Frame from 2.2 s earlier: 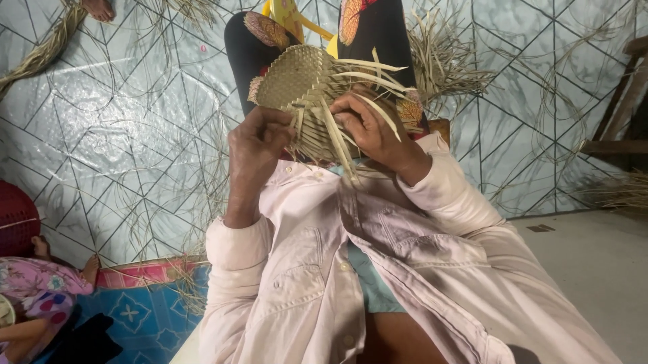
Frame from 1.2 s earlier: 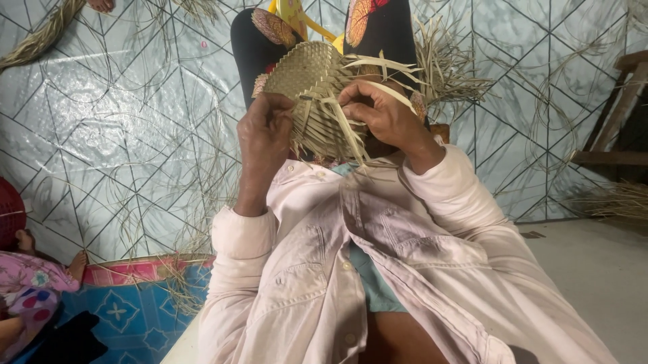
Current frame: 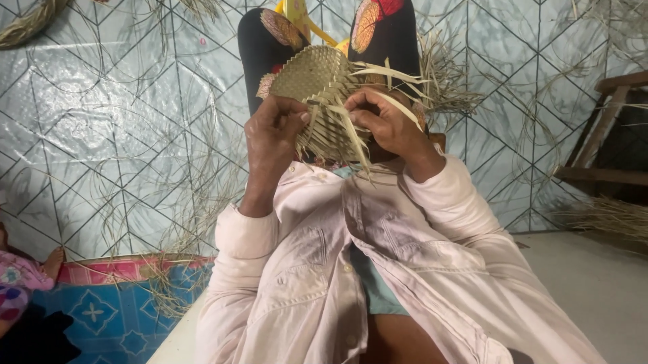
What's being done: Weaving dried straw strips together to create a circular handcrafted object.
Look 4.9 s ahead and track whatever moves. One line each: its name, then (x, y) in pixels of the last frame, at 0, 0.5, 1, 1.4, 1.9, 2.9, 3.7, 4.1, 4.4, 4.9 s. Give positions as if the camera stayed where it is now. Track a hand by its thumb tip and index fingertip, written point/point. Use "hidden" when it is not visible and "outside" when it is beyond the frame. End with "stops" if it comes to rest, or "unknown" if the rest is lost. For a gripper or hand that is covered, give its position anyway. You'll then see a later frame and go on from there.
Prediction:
left hand: (307, 118)/(304, 112) (305, 115)/(303, 112) (304, 111)/(302, 108) (302, 112)/(299, 110) (306, 111)/(304, 110) (303, 112)/(302, 112) (321, 112)/(304, 102) (300, 103)/(314, 89) (302, 111)/(317, 96) (303, 98)/(312, 87)
right hand: (351, 115)/(348, 110) (351, 117)/(349, 114) (353, 120)/(352, 116) (355, 115)/(353, 113) (353, 118)/(351, 114) (350, 120)/(352, 117) (357, 107)/(353, 103) (369, 107)/(358, 93) (369, 113)/(365, 105) (374, 103)/(357, 101)

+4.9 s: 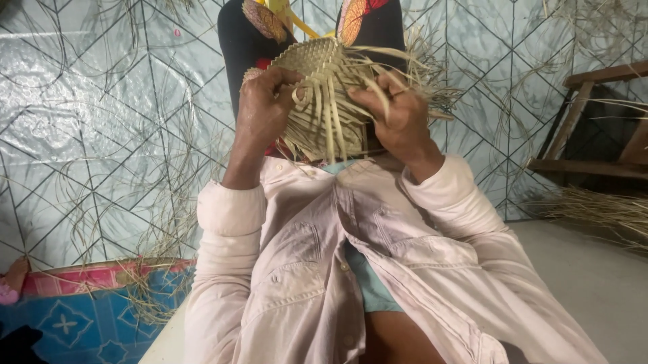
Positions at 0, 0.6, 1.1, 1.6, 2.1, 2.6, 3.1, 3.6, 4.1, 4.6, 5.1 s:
partly woven straw basket: (321, 97) (321, 94) (324, 95) (320, 96) (311, 84) (312, 89) (324, 107) (322, 109) (323, 107) (321, 113) (323, 114)
thin wooden weaving tool with metal tip: hidden (401, 102) (411, 112) (412, 120) (409, 127) (407, 135) (403, 145) (414, 121) (416, 127) (381, 112) (424, 136)
left hand: (292, 90)/(301, 80) (290, 86)/(290, 75) (305, 98)/(301, 77) (302, 83)/(293, 81) (282, 86)/(283, 80) (309, 111)/(303, 89) (302, 83)/(303, 101) (304, 90)/(300, 107) (311, 94)/(302, 113) (309, 90)/(297, 110) (319, 94)/(310, 106)
right hand: (364, 96)/(347, 94) (386, 109)/(381, 101) (397, 118)/(392, 108) (398, 127)/(394, 116) (440, 115)/(448, 117) (376, 117)/(368, 113) (349, 184)/(337, 192) (366, 110)/(339, 105) (372, 114)/(358, 119) (346, 116)/(336, 88) (360, 116)/(337, 107)

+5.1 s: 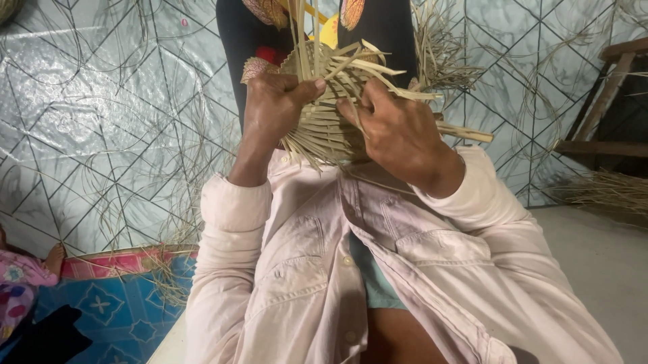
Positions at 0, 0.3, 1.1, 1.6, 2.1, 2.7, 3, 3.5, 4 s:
partly woven straw basket: (324, 105) (325, 105) (327, 97) (324, 90) (320, 91) (319, 92) stops
thin wooden weaving tool with metal tip: (430, 124) (408, 100) (377, 97) (375, 95) (372, 98) (364, 93) stops
left hand: (319, 84)/(310, 97) (317, 88)/(312, 100) (314, 84)/(305, 79) (321, 147)/(320, 153) (304, 115)/(292, 108) (299, 102)/(291, 99) (295, 91)/(295, 92) stops
right hand: (361, 106)/(337, 97) (364, 108)/(337, 103) (360, 92)/(338, 93) (360, 92)/(342, 84) (350, 89)/(334, 83) (347, 90)/(336, 85) (343, 94)/(334, 91) (345, 94)/(337, 87) (346, 94)/(337, 86)

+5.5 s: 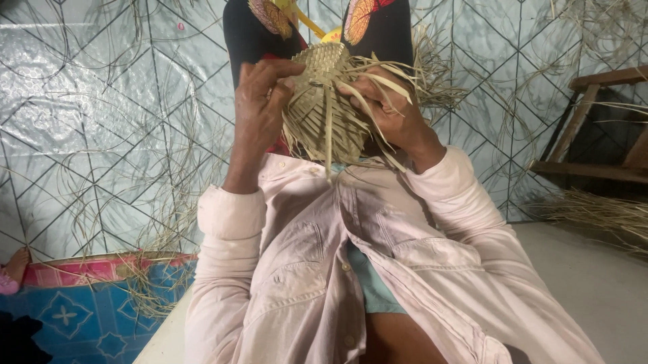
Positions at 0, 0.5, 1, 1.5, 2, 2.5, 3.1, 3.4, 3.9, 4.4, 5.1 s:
partly woven straw basket: (324, 103) (329, 104) (329, 106) (329, 107) (326, 105) (328, 105) (322, 106) (318, 98) (309, 74) (335, 107) (329, 113)
thin wooden weaving tool with metal tip: hidden hidden hidden (410, 112) (428, 123) (432, 129) (421, 145) (435, 149) (423, 156) (408, 164) (429, 128)
left hand: (286, 87)/(301, 71) (300, 92)/(309, 86) (296, 97)/(311, 86) (294, 92)/(305, 85) (293, 92)/(305, 84) (315, 97)/(318, 85) (302, 102)/(313, 91) (302, 97)/(304, 81) (293, 100)/(293, 79) (318, 81)/(297, 105) (324, 87)/(299, 120)
right hand: (349, 101)/(340, 88) (364, 99)/(345, 90) (379, 99)/(375, 104) (398, 118)/(387, 108) (419, 128)/(412, 114) (416, 134)/(412, 122) (406, 144)/(400, 137) (408, 154)/(397, 151) (469, 148)/(473, 145) (366, 187)/(350, 190) (372, 116)/(347, 108)

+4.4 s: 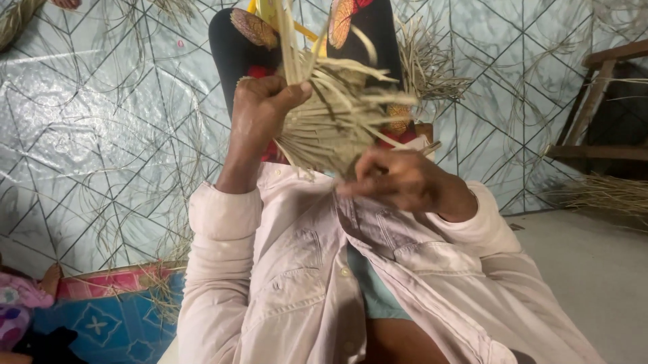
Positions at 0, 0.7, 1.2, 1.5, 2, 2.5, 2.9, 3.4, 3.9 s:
partly woven straw basket: (326, 111) (320, 118) (314, 117) (317, 116) (319, 118) (320, 125) (321, 119) (317, 113) (317, 115)
thin wooden weaving tool with metal tip: (400, 164) (421, 126) (370, 109) hidden hidden hidden hidden hidden hidden
left hand: (307, 88)/(289, 113) (312, 93)/(291, 128) (313, 103)/(293, 131) (310, 93)/(292, 128) (312, 98)/(296, 129) (314, 99)/(306, 123) (317, 103)/(306, 90) (328, 180)/(326, 176) (301, 128)/(287, 123)
right hand: (360, 190)/(342, 194) (363, 118)/(338, 112) (359, 118)/(341, 116) (355, 114)/(338, 112) (355, 112)/(338, 96) (335, 119)/(329, 118) (339, 114)/(337, 110) stops

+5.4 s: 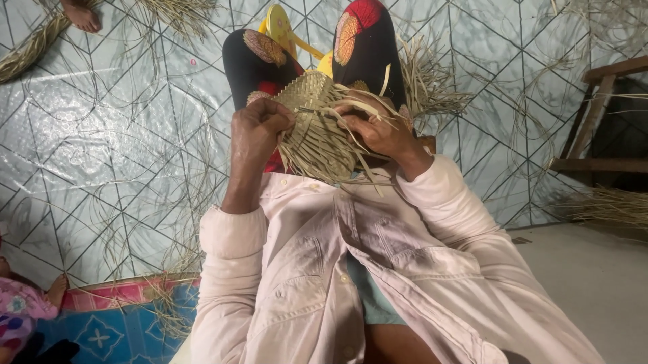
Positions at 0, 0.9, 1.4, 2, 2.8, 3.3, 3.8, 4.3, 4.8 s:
thin wooden weaving tool with metal tip: (356, 120) (351, 118) (353, 116) (352, 112) (355, 106) (355, 107) stops
left hand: (286, 122)/(289, 114) (285, 122)/(290, 114) (283, 119)/(288, 114) (293, 119)/(291, 120) (298, 109)/(294, 111) (308, 107)/(299, 102) (306, 109)/(303, 104) (306, 110)/(302, 105) (315, 106)/(306, 111)

